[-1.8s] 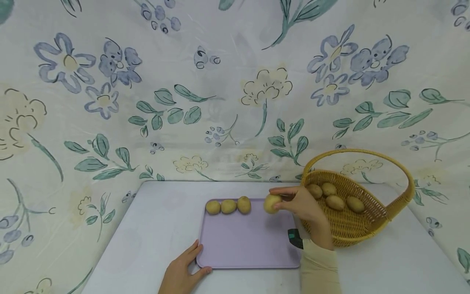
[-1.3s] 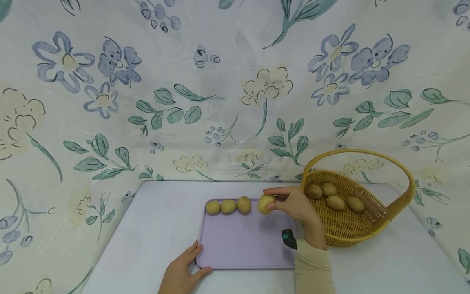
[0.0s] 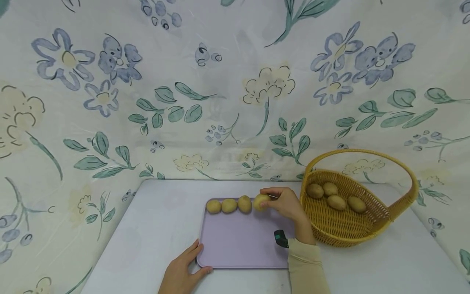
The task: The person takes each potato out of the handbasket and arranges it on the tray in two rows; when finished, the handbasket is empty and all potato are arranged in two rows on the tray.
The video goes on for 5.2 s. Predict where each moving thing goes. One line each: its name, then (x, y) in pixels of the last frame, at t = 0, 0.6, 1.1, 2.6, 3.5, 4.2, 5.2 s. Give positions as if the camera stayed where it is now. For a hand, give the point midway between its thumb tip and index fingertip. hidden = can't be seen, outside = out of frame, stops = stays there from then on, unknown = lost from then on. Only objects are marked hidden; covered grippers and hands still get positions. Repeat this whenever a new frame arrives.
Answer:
right hand: (255, 198) (255, 201) (254, 201) (254, 197) (260, 196) (275, 194) (302, 192)

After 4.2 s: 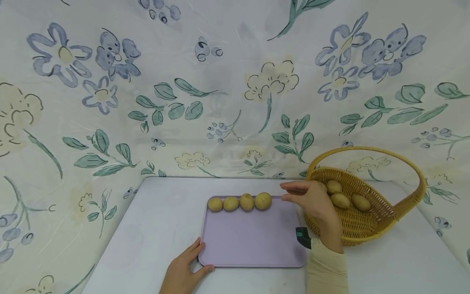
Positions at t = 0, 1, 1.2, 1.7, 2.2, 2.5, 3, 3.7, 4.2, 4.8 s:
right hand: (277, 192) (306, 191) (312, 190) (326, 189) (328, 187) (331, 188) (336, 191) (338, 195) (334, 198) (332, 200)

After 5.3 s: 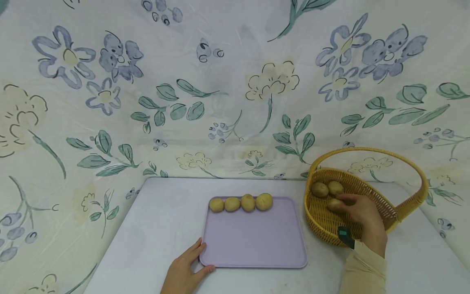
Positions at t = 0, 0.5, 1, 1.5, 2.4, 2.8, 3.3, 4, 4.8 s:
oval yellow potato: (336, 206) (335, 207) (335, 200) (335, 193) (326, 189) (323, 188) (315, 188) (292, 189) (257, 197)
right hand: (331, 201) (330, 203) (332, 196) (334, 190) (325, 186) (322, 186) (313, 185) (289, 186) (254, 194)

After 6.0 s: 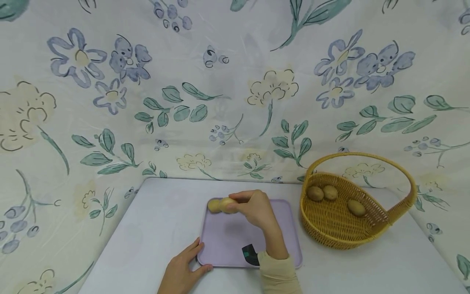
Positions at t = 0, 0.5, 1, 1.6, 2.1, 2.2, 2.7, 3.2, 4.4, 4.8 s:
oval yellow potato: (228, 205) (221, 207) (216, 211) (214, 214) (213, 215) stops
right hand: (223, 202) (216, 205) (211, 208) (209, 211) (208, 213) (208, 214) (208, 214) (207, 216) (208, 210) (211, 205)

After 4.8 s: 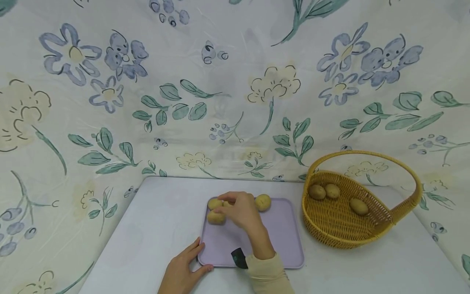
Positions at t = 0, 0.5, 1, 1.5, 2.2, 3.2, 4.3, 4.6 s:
right hand: (211, 204) (230, 197) (252, 192) (278, 186) (319, 180) (339, 184) (341, 190) (327, 196)

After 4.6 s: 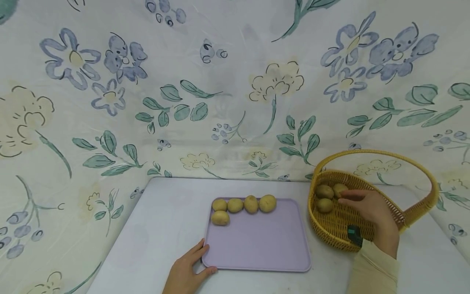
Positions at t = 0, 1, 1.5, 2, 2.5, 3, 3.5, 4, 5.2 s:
right hand: (335, 197) (322, 203) (321, 204) (322, 203) (318, 208) (316, 206) (317, 197) (314, 193) (312, 201)

